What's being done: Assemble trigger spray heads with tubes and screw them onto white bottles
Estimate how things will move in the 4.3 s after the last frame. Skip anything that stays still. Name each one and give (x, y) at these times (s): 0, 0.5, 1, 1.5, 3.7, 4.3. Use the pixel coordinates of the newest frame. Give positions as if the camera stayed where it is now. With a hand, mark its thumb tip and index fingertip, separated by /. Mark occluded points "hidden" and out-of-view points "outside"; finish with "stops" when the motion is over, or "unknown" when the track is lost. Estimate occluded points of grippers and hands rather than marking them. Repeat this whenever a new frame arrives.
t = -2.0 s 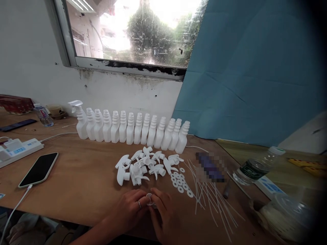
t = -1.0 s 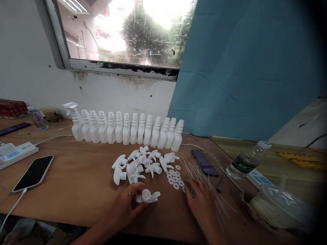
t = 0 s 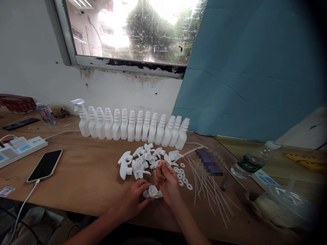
white trigger spray head: (153, 193) (150, 194) (149, 194) (150, 194) (199, 183) (218, 188)
white plastic bottle: (92, 124) (92, 124) (92, 124) (92, 124) hidden (110, 167)
thin translucent dip tube: (183, 155) (176, 154) (167, 161) (168, 157) hidden (188, 182)
right hand: (163, 163)/(161, 173) (163, 164)/(161, 180) (157, 167)/(157, 182) (152, 171)/(152, 184) (197, 188)/(199, 182) (217, 193)/(218, 188)

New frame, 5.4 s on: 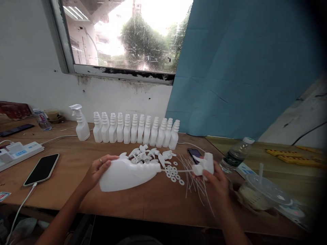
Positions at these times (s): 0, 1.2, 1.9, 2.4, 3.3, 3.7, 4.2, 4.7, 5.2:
white trigger spray head: (204, 165) (154, 153) (156, 155) (152, 153) (148, 150) (69, 107) (80, 108) (83, 108) (83, 108)
white plastic bottle: (128, 174) (148, 184) (153, 183) (150, 184) (134, 173) (82, 129) (87, 128) (89, 126) (90, 128)
left hand: (111, 162)/(119, 158) (148, 148)/(150, 148) (146, 151)/(150, 151) (141, 169)/(139, 151) (122, 176)/(127, 161) (84, 135)/(74, 129) (91, 134)/(82, 128) (93, 134)/(86, 131) (142, 164)/(143, 153)
right hand: (202, 168)/(203, 158) (152, 164)/(151, 156) (150, 164)/(148, 157) (145, 164)/(147, 157) (150, 170)/(148, 151) (161, 172)/(160, 165) (158, 183)/(155, 176) (169, 179)/(165, 176) (170, 178)/(166, 174)

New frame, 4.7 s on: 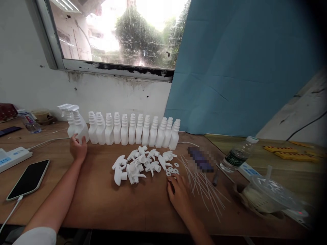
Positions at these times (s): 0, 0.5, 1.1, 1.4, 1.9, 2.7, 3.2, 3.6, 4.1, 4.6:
white trigger spray head: (136, 167) (135, 166) (147, 186) (147, 195) (149, 195) (150, 196) (150, 196) (146, 195) (149, 194) (152, 195)
small white ring washer: hidden hidden hidden hidden hidden (168, 182) (160, 186) (150, 193) (151, 192) hidden
left hand: (86, 136)/(79, 133) (141, 168)/(142, 156) (146, 184)/(152, 174) (147, 195)/(152, 185) (146, 200)/(152, 186) (147, 201)/(151, 188) (147, 201)/(152, 189) (147, 202)/(149, 185) (147, 200)/(151, 196) (146, 200)/(151, 191)
right hand: (170, 183)/(166, 180) (171, 182)/(167, 178) (169, 183)/(163, 181) (169, 183)/(164, 181) (169, 183)/(165, 178) (171, 183)/(166, 179) (163, 186)/(158, 185) (157, 200)/(150, 196) (153, 198)/(148, 194) (183, 177)/(182, 177)

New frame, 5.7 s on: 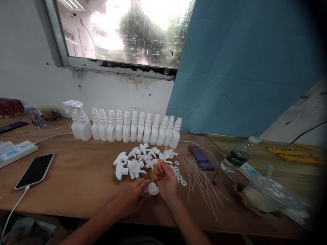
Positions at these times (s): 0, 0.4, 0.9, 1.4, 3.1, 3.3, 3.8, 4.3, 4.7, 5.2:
white trigger spray head: (152, 189) (150, 190) (150, 190) (147, 190) (189, 185) (189, 185) (189, 184) (192, 188) (190, 188) (192, 191)
white plastic bottle: (96, 126) (96, 126) (96, 126) (96, 126) hidden (96, 126) (101, 133) (101, 145) (103, 144) (134, 167)
thin translucent dip tube: (165, 154) (162, 153) (160, 152) (150, 156) hidden hidden hidden hidden hidden (170, 173)
left hand: (147, 195)/(152, 182) (148, 195)/(152, 185) (148, 195)/(152, 185) (148, 194)/(149, 189) unknown
right hand: (161, 161)/(162, 172) (160, 161)/(161, 176) (158, 161)/(160, 175) (150, 166)/(151, 180) (186, 178)/(190, 173) (189, 178)/(191, 172) (194, 180)/(191, 169) (199, 184)/(194, 171) (194, 184)/(190, 173) (218, 200)/(188, 171)

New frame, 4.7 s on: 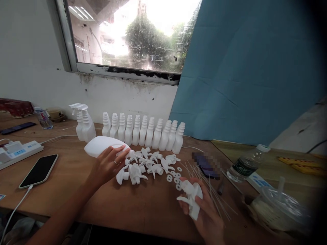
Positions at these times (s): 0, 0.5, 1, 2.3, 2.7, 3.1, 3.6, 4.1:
white trigger spray head: (192, 198) (197, 204) (166, 162) (158, 167) (160, 172) stops
white plastic bottle: (105, 147) (134, 172) (152, 193) (149, 202) (150, 206) stops
left hand: (123, 157)/(131, 149) (150, 186)/(160, 175) (157, 186)/(159, 174) (155, 161)/(154, 161) (155, 161)/(154, 161) (154, 162)/(153, 161) (153, 163)/(153, 162) (151, 162)/(150, 160)
right hand: (197, 194)/(193, 181) (222, 214)/(190, 179) (163, 172)/(166, 157) (156, 170)/(161, 161) (156, 171)/(158, 163) (156, 172)/(159, 163) (156, 172)/(160, 165) (151, 171)/(157, 165)

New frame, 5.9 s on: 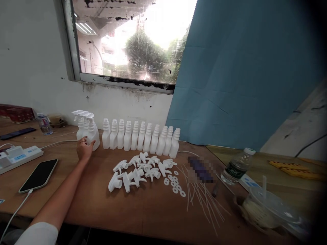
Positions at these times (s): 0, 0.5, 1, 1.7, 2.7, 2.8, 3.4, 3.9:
white trigger spray head: (114, 183) (114, 183) (115, 181) (128, 183) (144, 194) stops
small white ring washer: (183, 194) (183, 194) (183, 194) (184, 194) (145, 197) stops
left hand: (94, 140)/(87, 136) (96, 139)/(88, 135) (117, 171)/(118, 166) (130, 190)/(133, 180) (145, 204)/(147, 193) (144, 204)/(147, 195) (142, 203)/(148, 196) (145, 202)/(147, 200)

